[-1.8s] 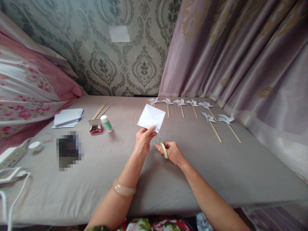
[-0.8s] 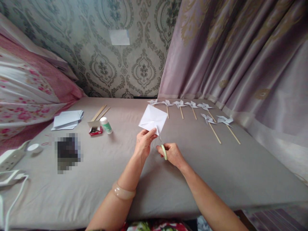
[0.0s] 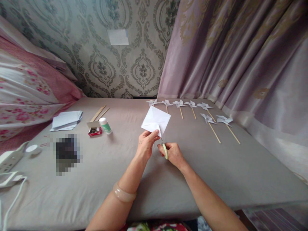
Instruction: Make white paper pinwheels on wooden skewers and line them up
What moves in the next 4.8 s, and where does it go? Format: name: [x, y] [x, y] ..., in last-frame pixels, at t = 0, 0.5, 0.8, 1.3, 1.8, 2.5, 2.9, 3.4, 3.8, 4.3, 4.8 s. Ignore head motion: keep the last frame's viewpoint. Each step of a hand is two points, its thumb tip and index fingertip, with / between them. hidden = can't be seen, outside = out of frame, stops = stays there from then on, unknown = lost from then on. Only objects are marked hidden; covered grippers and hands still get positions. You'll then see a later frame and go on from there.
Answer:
white paper square: [156, 121] [156, 121] [156, 122] [149, 122] [158, 132] [157, 135] [155, 133] stops
green-handled scissors: [164, 146] [163, 145] [163, 145] [176, 155] [201, 152] [206, 155] [211, 160] [213, 161] stops
green and white glue stick: [105, 126] [105, 126] [105, 126] [105, 126] [105, 126] [105, 126] [105, 126] [105, 126] [133, 124] [159, 136] [170, 126]
left hand: [160, 131]/[157, 131] [160, 130]/[157, 132] [158, 129]/[155, 133] [151, 128]/[147, 130] [155, 136]/[156, 136] [149, 135]/[147, 130] [116, 131]/[107, 129] [111, 126]/[104, 125] [139, 126]/[137, 125] [163, 139]/[162, 135] [156, 143]/[159, 142]
right hand: [157, 146]/[162, 155] [157, 146]/[162, 154] [156, 146]/[161, 154] [172, 162]/[182, 164] [200, 158]/[208, 163] [207, 159]/[212, 165] [211, 163]/[218, 171] [214, 158]/[220, 158] [183, 146]/[181, 149] [166, 137]/[167, 137] [172, 125]/[176, 124]

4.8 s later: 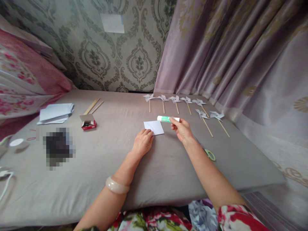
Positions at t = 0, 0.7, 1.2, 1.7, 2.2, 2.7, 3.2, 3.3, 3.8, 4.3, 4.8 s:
green and white glue stick: [167, 119] [156, 122] [155, 121] stops
right hand: [169, 118]/[173, 118] [154, 122]/[155, 118] [153, 124]/[154, 121] [153, 123]/[154, 119] [152, 122]/[153, 119] [152, 123]/[153, 119] [152, 123]/[152, 119] stops

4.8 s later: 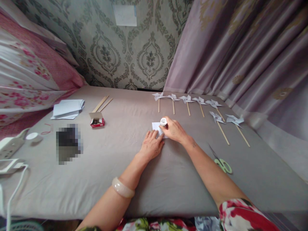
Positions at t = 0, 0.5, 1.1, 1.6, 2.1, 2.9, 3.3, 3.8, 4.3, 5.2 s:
white paper square: [158, 128] [158, 128] [158, 128] [158, 128] [158, 128] [158, 128] [158, 128] [158, 128] [161, 128] [170, 126]
green and white glue stick: [163, 123] [167, 123] [187, 121] [162, 130] [111, 117] stops
left hand: [163, 142]/[163, 136] [162, 142]/[163, 135] [161, 141]/[163, 137] [166, 136]/[163, 128] [118, 118]/[114, 120] [113, 116]/[111, 118] unknown
right hand: [161, 127]/[160, 121] [165, 125]/[166, 120] [190, 119]/[191, 121] [165, 131]/[164, 131] [171, 133]/[169, 131] [169, 138]/[167, 134] [168, 137]/[166, 136] [168, 137]/[167, 134] [168, 136]/[170, 126] [184, 124]/[181, 121]

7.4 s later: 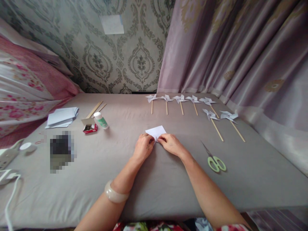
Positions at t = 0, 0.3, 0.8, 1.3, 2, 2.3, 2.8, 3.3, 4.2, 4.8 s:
left hand: [153, 141]/[156, 143] [153, 141]/[156, 142] [155, 140]/[155, 140] [154, 140]/[155, 140] [154, 140]/[155, 140] [154, 140]/[155, 140] [154, 140]/[155, 140] [155, 141]/[155, 142] [152, 143]/[153, 142] [147, 134]/[152, 134]
right hand: [158, 140]/[157, 144] [159, 139]/[157, 140] [159, 138]/[159, 138] [159, 138]/[159, 138] [159, 138]/[156, 137] [158, 138]/[156, 137] [159, 138]/[156, 137] [161, 138]/[156, 136] [171, 133]/[169, 133] [165, 143]/[164, 141]

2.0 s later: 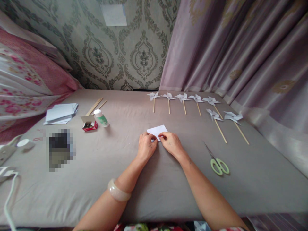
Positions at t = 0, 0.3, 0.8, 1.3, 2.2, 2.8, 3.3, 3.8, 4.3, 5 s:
left hand: [156, 139]/[156, 140] [155, 140]/[156, 139] [155, 140]/[156, 140] [156, 141]/[157, 141] [154, 142]/[155, 141] [149, 133]/[154, 133] [157, 141]/[162, 141] [155, 137]/[158, 136] [153, 142]/[155, 142] [152, 140]/[155, 137]
right hand: [160, 138]/[158, 137] [160, 137]/[157, 137] [161, 138]/[157, 136] [163, 138]/[157, 136] [174, 133]/[171, 133] [167, 143]/[166, 140] [166, 144]/[164, 137] [161, 144]/[158, 138] [158, 144]/[156, 145] [158, 143]/[156, 144]

